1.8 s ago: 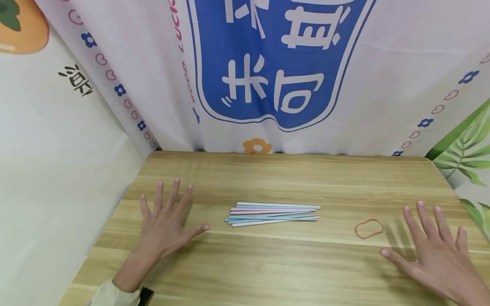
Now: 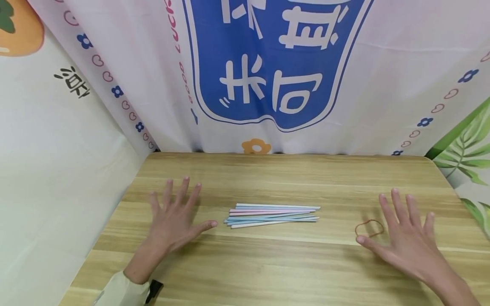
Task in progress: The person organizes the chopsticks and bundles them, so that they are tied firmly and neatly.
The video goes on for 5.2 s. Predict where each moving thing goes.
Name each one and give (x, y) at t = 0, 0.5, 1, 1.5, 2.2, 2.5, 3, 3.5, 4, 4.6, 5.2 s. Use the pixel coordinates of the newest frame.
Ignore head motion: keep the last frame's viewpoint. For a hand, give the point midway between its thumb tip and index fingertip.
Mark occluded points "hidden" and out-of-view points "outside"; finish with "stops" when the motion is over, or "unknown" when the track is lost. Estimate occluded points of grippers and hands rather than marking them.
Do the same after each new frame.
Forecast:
left hand: (201, 202) (218, 200) unknown
right hand: (363, 215) (337, 210) (311, 213) (298, 217) (285, 215) (284, 214) (287, 211) (289, 216) (290, 219) (291, 222) (292, 224)

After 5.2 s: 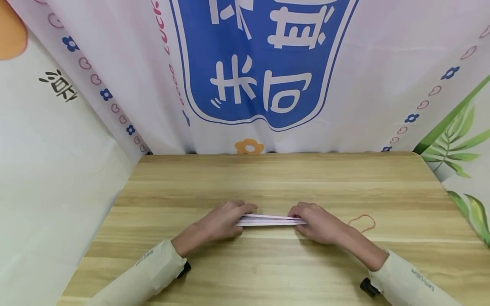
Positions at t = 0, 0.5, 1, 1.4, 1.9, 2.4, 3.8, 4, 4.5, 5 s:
bunch of pastel chopsticks: (271, 220) (272, 217) (274, 212) (276, 207) (277, 207) (279, 205) stops
left hand: (243, 216) (242, 213) (241, 210) (241, 206) (244, 205) (247, 203) (251, 206) stops
right hand: (286, 222) (288, 222) (290, 217) (291, 211) (290, 209) stops

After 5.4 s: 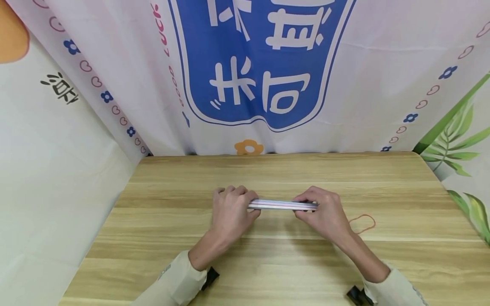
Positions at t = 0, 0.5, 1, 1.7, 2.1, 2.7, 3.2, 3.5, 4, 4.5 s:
left hand: (250, 204) (251, 206) (255, 207) (257, 210) (256, 210) (255, 209) (257, 211) (257, 211) stops
right hand: (289, 206) (289, 209) (294, 208) (296, 199) (297, 197) (299, 198) (300, 199) (308, 197) (338, 208) (344, 218)

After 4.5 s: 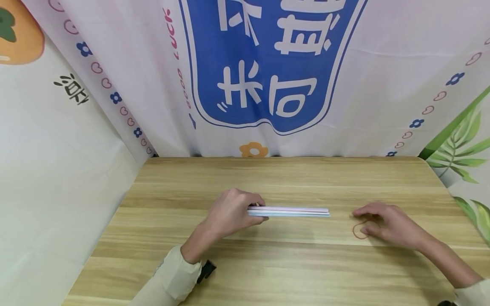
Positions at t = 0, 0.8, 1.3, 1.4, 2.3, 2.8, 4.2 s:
red rubber band: (363, 229) (365, 232) (371, 235) (371, 235) (353, 222) (332, 221) (316, 210)
right hand: (349, 222) (349, 223) (359, 224) (359, 225) (339, 210) (321, 209) (302, 232)

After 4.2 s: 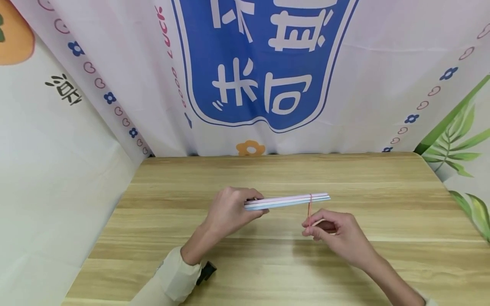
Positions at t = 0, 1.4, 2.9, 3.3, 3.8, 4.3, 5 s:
bunch of pastel chopsticks: (286, 201) (289, 198) (292, 205) (294, 207) (293, 205) (284, 197) (289, 196)
red rubber band: (310, 207) (315, 199) (321, 209) (326, 211) (323, 205) (310, 199) (320, 192)
right hand: (299, 229) (314, 203) (313, 212) (320, 213) (311, 214) (298, 228) (316, 204)

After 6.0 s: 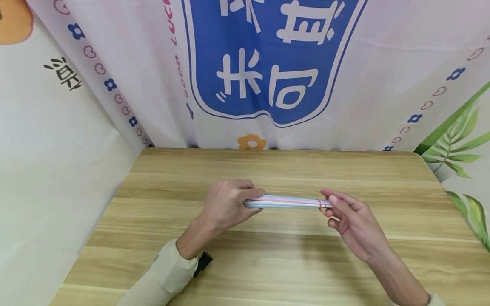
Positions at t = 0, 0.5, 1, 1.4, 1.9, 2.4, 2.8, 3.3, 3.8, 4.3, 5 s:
red rubber band: (323, 206) (317, 199) (313, 200) (310, 197) (307, 200) (305, 206) (310, 207) (313, 195) (311, 202) (309, 204) (305, 204)
right hand: (319, 195) (305, 199) (310, 202) (309, 199) (302, 202) (292, 208) (294, 208) (306, 199) (301, 202) (295, 204) (292, 207)

